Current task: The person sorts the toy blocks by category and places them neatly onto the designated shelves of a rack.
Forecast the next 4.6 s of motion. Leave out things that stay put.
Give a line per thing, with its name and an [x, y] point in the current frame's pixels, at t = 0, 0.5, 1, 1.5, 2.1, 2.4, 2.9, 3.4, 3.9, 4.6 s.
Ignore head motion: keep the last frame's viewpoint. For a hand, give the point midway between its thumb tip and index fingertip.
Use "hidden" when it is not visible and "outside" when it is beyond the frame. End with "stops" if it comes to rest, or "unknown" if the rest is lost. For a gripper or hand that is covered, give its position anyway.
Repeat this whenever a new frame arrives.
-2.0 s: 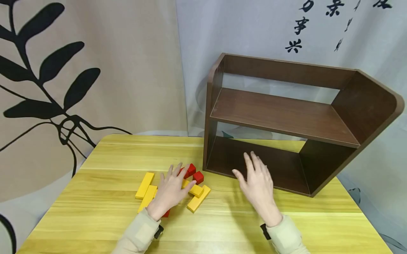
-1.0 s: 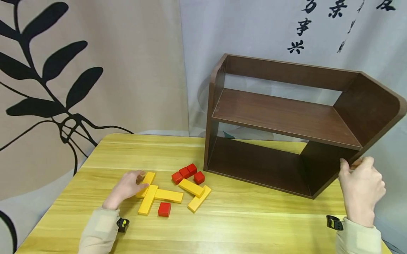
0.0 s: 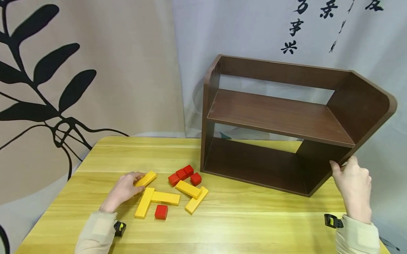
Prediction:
yellow rectangular block: [146, 180] [162, 167] [202, 153] [242, 131] [281, 121] [287, 124] [296, 122] [305, 119] [307, 121] [307, 121]
left hand: [141, 181] [159, 168] [197, 155] [234, 134] [273, 126] [277, 129] [289, 134] [305, 140] [307, 147] [230, 168]

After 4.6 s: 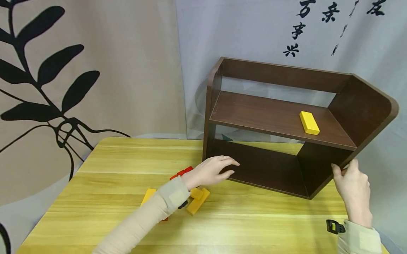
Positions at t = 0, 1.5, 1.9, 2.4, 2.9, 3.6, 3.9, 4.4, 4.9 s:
yellow rectangular block: hidden [196, 191] [210, 183] [231, 169] [254, 149] [269, 127] [272, 125] [277, 125] [285, 121]
left hand: [233, 169] [189, 191] [204, 182] [224, 168] [245, 149] [261, 130] [265, 128] [266, 132] [280, 137]

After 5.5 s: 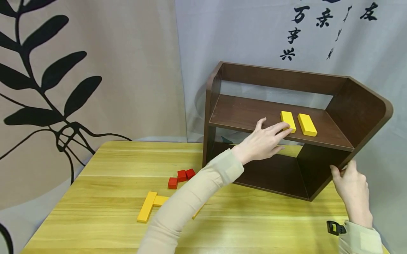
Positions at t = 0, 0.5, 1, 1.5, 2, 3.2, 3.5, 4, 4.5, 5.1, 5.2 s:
yellow rectangular block: [198, 212] [198, 212] [198, 212] [198, 212] [196, 204] [200, 203] [200, 204] [202, 201] [210, 191] [232, 161] [238, 156]
left hand: [284, 139] [283, 141] [257, 162] [213, 183] [198, 196] [199, 204] [198, 203] [201, 199] [208, 189] [229, 158] [233, 153]

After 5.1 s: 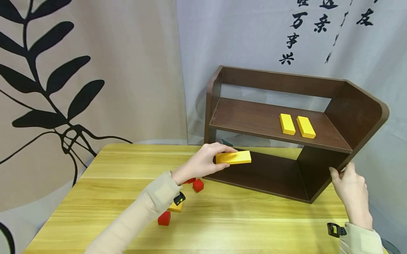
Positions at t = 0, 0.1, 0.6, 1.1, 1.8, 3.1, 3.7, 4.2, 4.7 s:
yellow rectangular block: [233, 158] [238, 152] [262, 133] [264, 127] [258, 128] [268, 125] [270, 122] stops
left hand: [229, 160] [233, 154] [255, 137] [257, 129] [253, 131] [262, 136] [268, 137] [268, 139] [251, 159]

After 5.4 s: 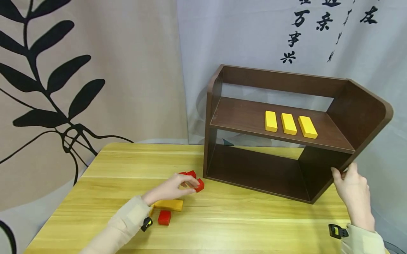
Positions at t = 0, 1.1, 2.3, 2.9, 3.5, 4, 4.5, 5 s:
yellow rectangular block: [169, 205] [169, 203] [180, 197] [186, 192] [201, 170] [215, 153] [223, 135] [232, 128]
left hand: [194, 189] [168, 203] [174, 198] [181, 192] [196, 171] [208, 155] [215, 138] [224, 131]

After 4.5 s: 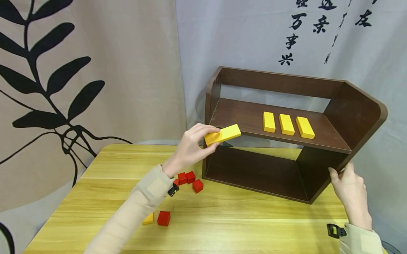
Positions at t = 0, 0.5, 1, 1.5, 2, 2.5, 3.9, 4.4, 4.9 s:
yellow rectangular block: [223, 135] [232, 128] [241, 128] [245, 127] [246, 125] [247, 125] [253, 121] stops
left hand: [215, 139] [223, 131] [233, 131] [237, 131] [237, 132] [237, 132] [249, 139] [216, 167] [172, 192]

